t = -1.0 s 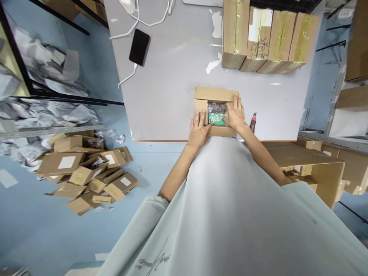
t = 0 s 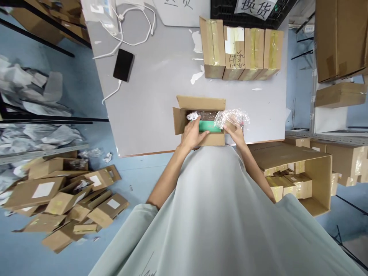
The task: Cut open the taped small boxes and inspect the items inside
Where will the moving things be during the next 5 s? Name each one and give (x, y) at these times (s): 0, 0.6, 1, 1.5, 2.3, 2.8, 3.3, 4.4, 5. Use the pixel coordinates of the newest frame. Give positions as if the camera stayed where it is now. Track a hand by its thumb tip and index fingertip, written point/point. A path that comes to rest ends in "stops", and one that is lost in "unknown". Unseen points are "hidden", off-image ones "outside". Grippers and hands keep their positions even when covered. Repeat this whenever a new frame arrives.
open small cardboard box: (201, 121) (202, 121) (202, 121) (203, 121) (209, 135) stops
green and pink product box: (208, 126) (208, 126) (208, 126) (209, 126) (210, 125) (210, 123) (211, 120) (191, 112) (188, 114)
clear bubble wrap piece: (232, 120) (251, 119) (238, 110) (238, 110) (238, 110) (238, 110) hidden hidden hidden
left hand: (208, 131)/(203, 116) (233, 125)/(233, 120) (204, 124)/(206, 122) (198, 129)/(198, 121) (205, 130)/(201, 119) (204, 130)/(207, 117) (199, 127)/(204, 115) (197, 133)/(184, 111) (193, 138)/(184, 122)
right hand: (224, 125)/(228, 118) (243, 119)/(242, 117) (246, 119)/(248, 115) (218, 132)/(219, 122) (220, 127)/(218, 124) (220, 126)/(217, 126) (221, 119)/(220, 111) (195, 81)/(206, 79) (196, 81)/(197, 68)

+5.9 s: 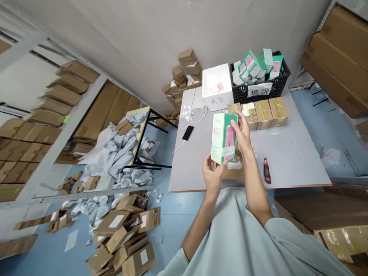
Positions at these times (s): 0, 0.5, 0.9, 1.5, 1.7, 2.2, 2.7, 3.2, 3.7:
right hand: (231, 120)/(232, 109) (233, 116)/(235, 110) (229, 119)/(234, 104) (227, 123)/(231, 107) (228, 121)/(232, 104) (232, 120)/(234, 104) (227, 120)/(233, 102) (229, 121)/(230, 106) (223, 124)/(229, 106)

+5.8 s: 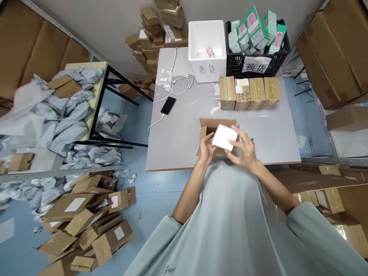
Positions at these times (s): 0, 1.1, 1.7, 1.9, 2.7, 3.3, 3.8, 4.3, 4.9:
green and pink product box: (224, 138) (214, 151) (236, 126) (236, 114) (266, 56) (295, 9) outside (285, 19) (279, 27)
left hand: (210, 136)/(214, 133) (215, 122)/(218, 124) (226, 153)/(224, 139) (227, 146)/(222, 131) (246, 101)/(237, 95) (269, 61)/(262, 57) (278, 34)/(277, 27) (261, 70)/(262, 66) (213, 104)/(211, 103)
right hand: (226, 150)/(227, 142) (220, 155)/(211, 167) (243, 118)/(242, 116) (240, 115)/(239, 113) (250, 102)/(248, 97) (275, 59)/(273, 62) (283, 30)/(285, 31) (269, 54)/(272, 53) (241, 118)/(241, 115)

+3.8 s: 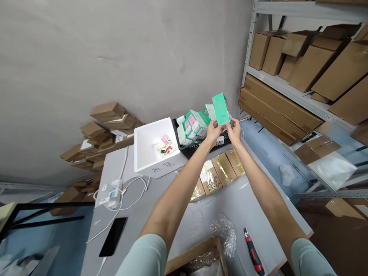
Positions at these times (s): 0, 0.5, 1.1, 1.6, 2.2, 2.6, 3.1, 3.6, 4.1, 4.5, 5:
open small cardboard box: (198, 262) (198, 262) (198, 262) (209, 264) (213, 250) (216, 247) (218, 243) (193, 265) outside outside hidden
green and pink product box: (221, 109) (223, 117) (227, 121) stops
clear bubble wrap piece: (224, 233) (224, 233) (224, 233) (233, 232) outside outside (208, 259) outside outside hidden hidden
left hand: (223, 125)/(220, 119) (222, 153)/(222, 148) (177, 247)/(176, 236) outside outside outside outside outside unknown
right hand: (226, 120)/(228, 118) (224, 133)/(226, 129) (225, 214)/(223, 203) (243, 229)/(240, 211) outside/(212, 264) outside/(235, 249) (236, 262)/(231, 248) outside unknown

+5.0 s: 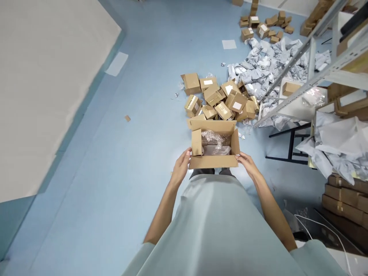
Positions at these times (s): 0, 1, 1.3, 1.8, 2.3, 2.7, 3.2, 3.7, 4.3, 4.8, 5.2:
open small cardboard box: (214, 143) (193, 104) (193, 104) (193, 104) hidden hidden hidden hidden hidden hidden hidden
clear bubble wrap piece: (214, 140) (192, 101) (192, 101) hidden hidden hidden hidden hidden hidden hidden hidden
left hand: (189, 151)/(192, 148) (176, 65)/(177, 66) (197, 99)/(199, 99) (218, 218)/(221, 206) outside outside outside outside outside outside outside
right hand: (234, 156)/(232, 153) (177, 103)/(177, 104) (197, 120)/(196, 121) (219, 221)/(221, 213) outside outside outside outside outside outside outside

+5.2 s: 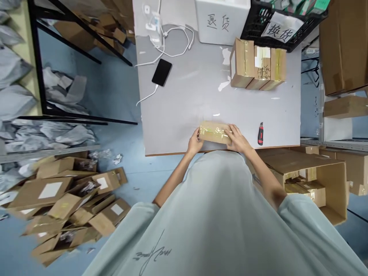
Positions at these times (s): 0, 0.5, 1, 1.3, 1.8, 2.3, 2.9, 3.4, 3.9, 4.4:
taped small cardboard box: (215, 133) (219, 130) (220, 124) (220, 127) (220, 127) (220, 126) (221, 122) (222, 121) (220, 126) (221, 124)
left hand: (205, 139)/(201, 126) (207, 144)/(200, 128) (206, 127)/(205, 125) (203, 128)/(205, 130) (218, 132)/(207, 132) unknown
right hand: (228, 145)/(223, 129) (225, 142)/(232, 130) (232, 130)/(230, 127) (236, 130)/(233, 133) (231, 132)/(231, 139) (231, 133)/(231, 135) (237, 124)/(235, 122) (237, 130)/(232, 124) (236, 132)/(234, 128) (237, 129)/(233, 127)

